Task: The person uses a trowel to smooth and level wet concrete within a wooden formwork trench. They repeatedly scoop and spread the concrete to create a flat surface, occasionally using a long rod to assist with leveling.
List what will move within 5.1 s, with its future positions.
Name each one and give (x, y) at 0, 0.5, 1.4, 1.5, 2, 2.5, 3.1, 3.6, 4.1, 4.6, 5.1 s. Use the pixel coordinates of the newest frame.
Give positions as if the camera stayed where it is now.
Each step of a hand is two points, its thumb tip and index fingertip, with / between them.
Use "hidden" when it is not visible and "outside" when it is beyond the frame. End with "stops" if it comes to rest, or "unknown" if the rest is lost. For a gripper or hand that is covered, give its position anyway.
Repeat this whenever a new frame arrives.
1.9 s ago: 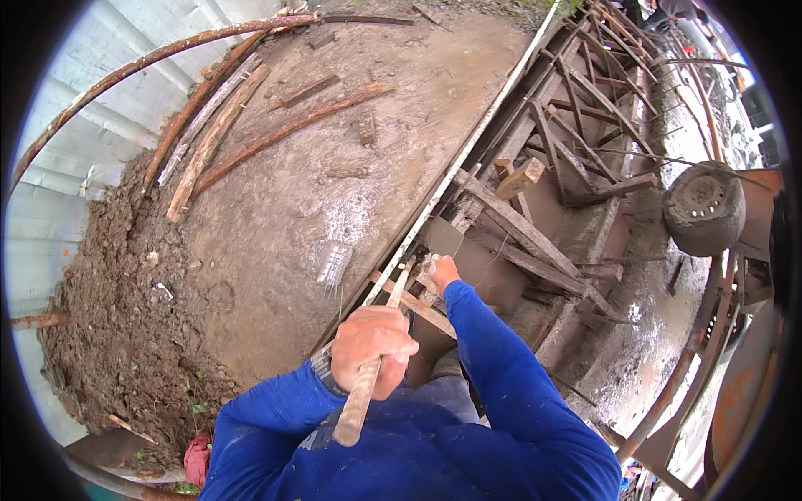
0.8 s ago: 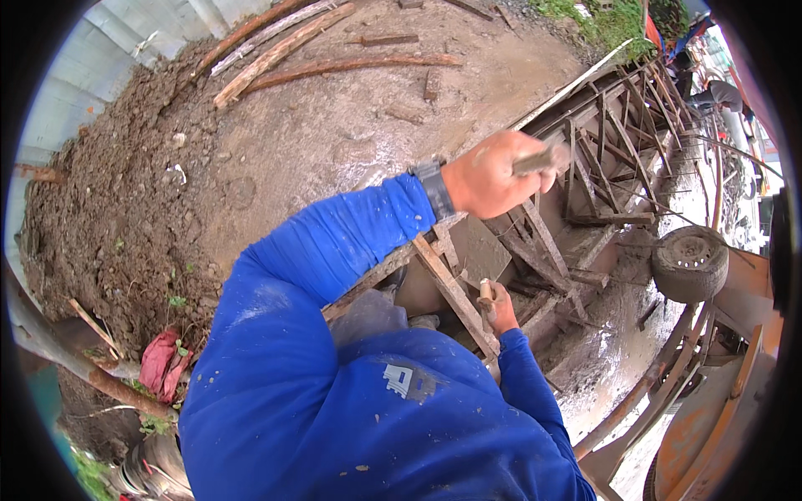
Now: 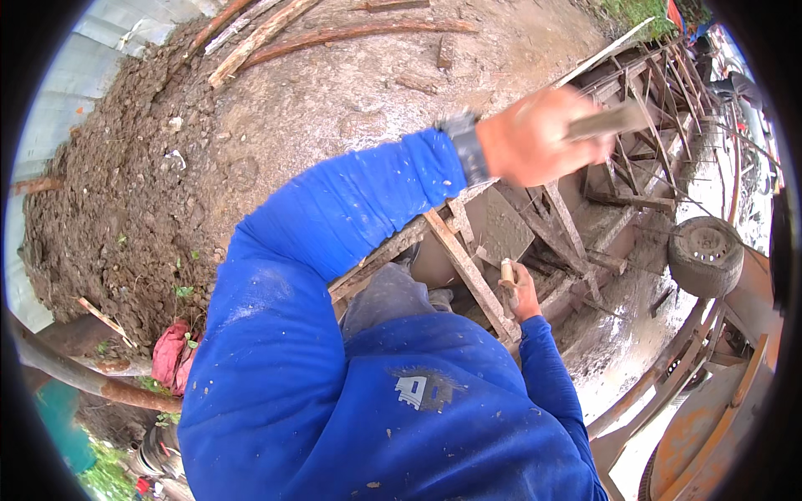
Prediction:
trowel with wooden handle: (503, 243) (526, 270) (574, 352) (567, 341) (553, 313) (554, 312) (543, 314) (540, 308) (538, 305) (536, 305) (554, 312)
long thin wooden stick: (583, 128) (524, 174) (529, 195) (508, 188) (423, 162) (408, 160) (403, 157) (403, 154) (405, 160) (399, 148) (397, 151)
left hand: (585, 151)/(582, 156) (542, 180)/(547, 186) (522, 150)/(532, 147) (496, 137)/(505, 132) (369, 108)/(367, 108) (353, 125)/(353, 121) (343, 127)/(341, 117) (347, 129)/(349, 118) (357, 129)/(366, 125) (346, 97)/(351, 97) (323, 103)/(333, 102)
right hand: (500, 285)/(503, 268) (520, 307)/(526, 290) (571, 363)/(564, 369) (563, 353)/(558, 355) (535, 326)/(541, 324) (541, 322)/(545, 317) (532, 319)/(535, 317) (523, 314)/(528, 312) (527, 314)/(531, 311) (522, 321)/(528, 318) (537, 338)/(541, 333)

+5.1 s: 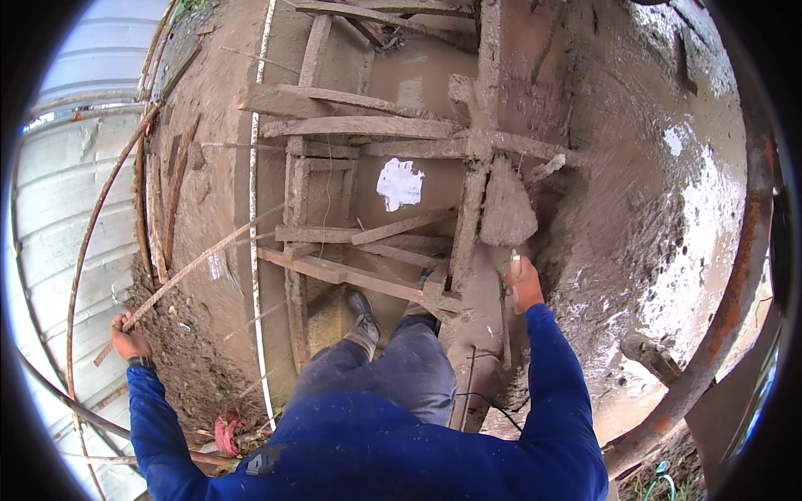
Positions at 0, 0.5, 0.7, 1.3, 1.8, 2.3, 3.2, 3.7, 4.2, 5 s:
trowel with wooden handle: (509, 222) (515, 233) (498, 225) (362, 241) (296, 298) (288, 297) (250, 309) (309, 317) (308, 316) (311, 293)
long thin wooden stick: (183, 272) (189, 280) (181, 292) (149, 300) (131, 316) (139, 331) (116, 293) (87, 264) (77, 302) (142, 323)
left hand: (112, 321)/(117, 314) (128, 326)/(132, 322) (132, 328)/(136, 325) (129, 312)/(131, 308) (128, 310)/(131, 309) (136, 316)/(132, 314) (116, 296)/(119, 294) (93, 271)/(96, 271) (74, 304)/(74, 303) (136, 327)/(136, 326)
right hand: (507, 276)/(514, 263) (526, 296)/(533, 279) (522, 294)/(529, 277) (410, 305)/(413, 285) (325, 340)/(328, 319) (303, 318)/(308, 315) (264, 334)/(271, 336) (332, 360)/(334, 349) (329, 360)/(336, 362) (322, 338)/(340, 332)

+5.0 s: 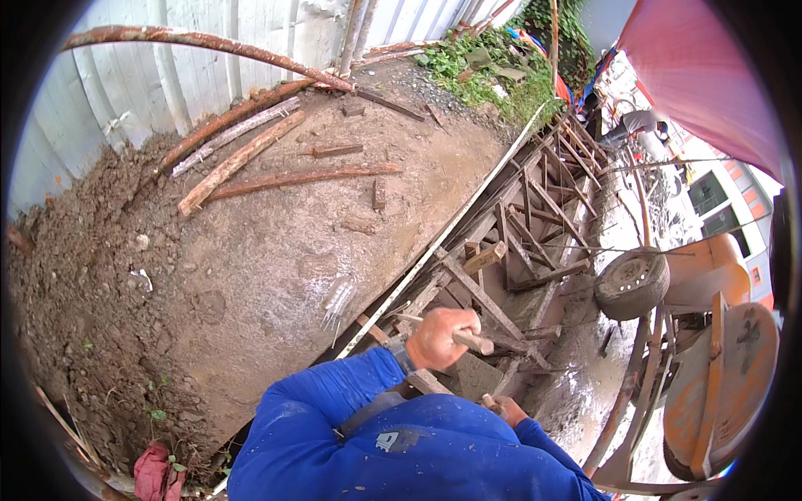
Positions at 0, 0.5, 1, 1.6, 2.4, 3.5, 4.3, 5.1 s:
trowel with wooden handle: (477, 382) (479, 390) (467, 372) (478, 383) (481, 389) (459, 393) (464, 388) (458, 391)
long thin wooden stick: (445, 332) (446, 343) (427, 323) (439, 320) (450, 320) (460, 304) (471, 308) (461, 300)
left hand: (473, 336)/(470, 335) (463, 342)/(469, 340) (436, 323)/(440, 324) (431, 295)/(435, 295) (449, 288)/(455, 288) (473, 306)/(475, 308) (484, 309)/(488, 310) (474, 305)/(474, 306)
right hand: (484, 409)/(487, 409) (484, 403)/(487, 406) (474, 388)/(470, 394) (472, 399)/(469, 401) (476, 400)/(469, 400) (453, 415)/(451, 419) (459, 404)/(456, 412) (451, 409)/(450, 416)

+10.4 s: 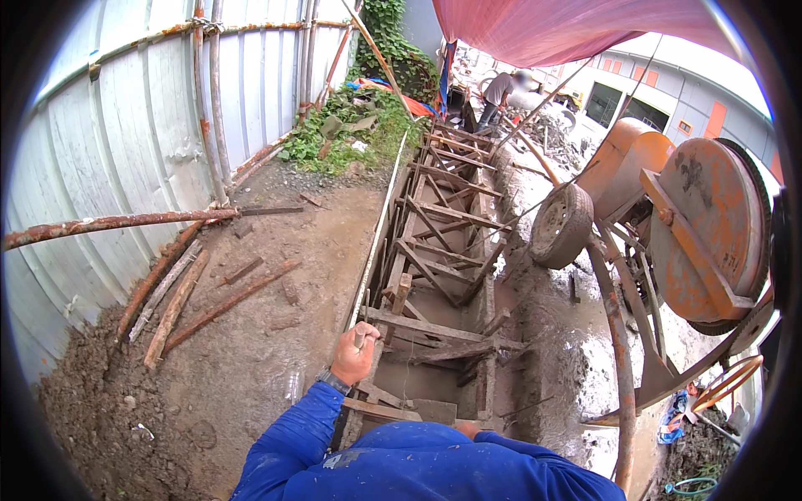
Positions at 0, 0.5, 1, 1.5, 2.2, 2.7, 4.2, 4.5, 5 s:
long thin wooden stick: (358, 341) (357, 342) (352, 345) (348, 348) (345, 351) (348, 352) (334, 363) (339, 369) (337, 389)
left hand: (371, 337)/(374, 337) (365, 340)/(370, 340) (362, 342)/(366, 341) (361, 343)/(366, 343) (357, 347)/(362, 347) (361, 344)/(364, 342) (320, 338)/(322, 339) (322, 337)/(323, 338) (337, 370)/(305, 362)
right hand: (444, 428)/(449, 437) (442, 429)/(445, 436) (441, 426)/(447, 437) (441, 429)/(449, 436) (439, 432)/(444, 439) (449, 423)/(452, 425) (421, 308)/(410, 306) (426, 337)/(417, 336) (407, 397)/(406, 392)

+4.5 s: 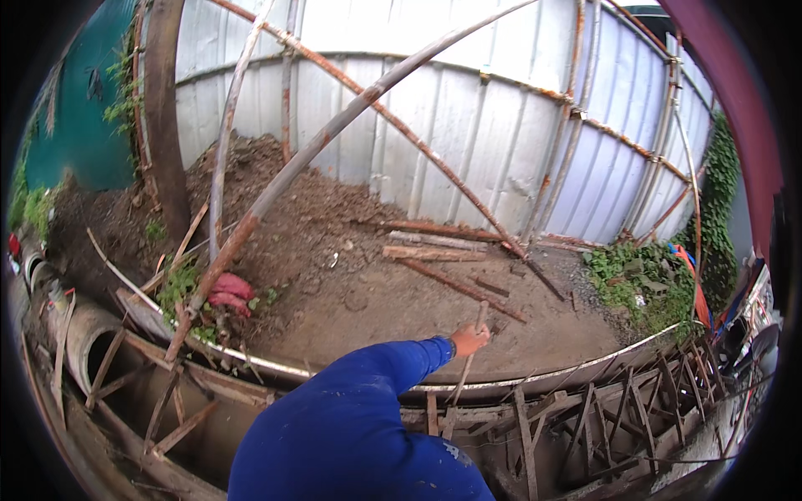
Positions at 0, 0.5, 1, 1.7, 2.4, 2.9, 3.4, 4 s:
trowel with wooden handle: hidden hidden hidden hidden (418, 429) (408, 447) (399, 452) (388, 435)
long thin wooden stick: (467, 361) (453, 361) (417, 365) (425, 364) stops
left hand: (486, 336)/(486, 339) (467, 353)/(462, 331) (410, 368)/(414, 348) (193, 327)/(198, 330) (193, 321)/(199, 323) (203, 257)/(200, 254) (243, 238)/(238, 227) (247, 242)/(236, 228)
right hand: (524, 398)/(522, 401) (463, 417)/(466, 423) (419, 415)/(428, 423) (396, 416)/(408, 425) (422, 446)/(433, 455) (407, 465)/(416, 467) (396, 472)/(400, 470) (387, 452)/(390, 450)

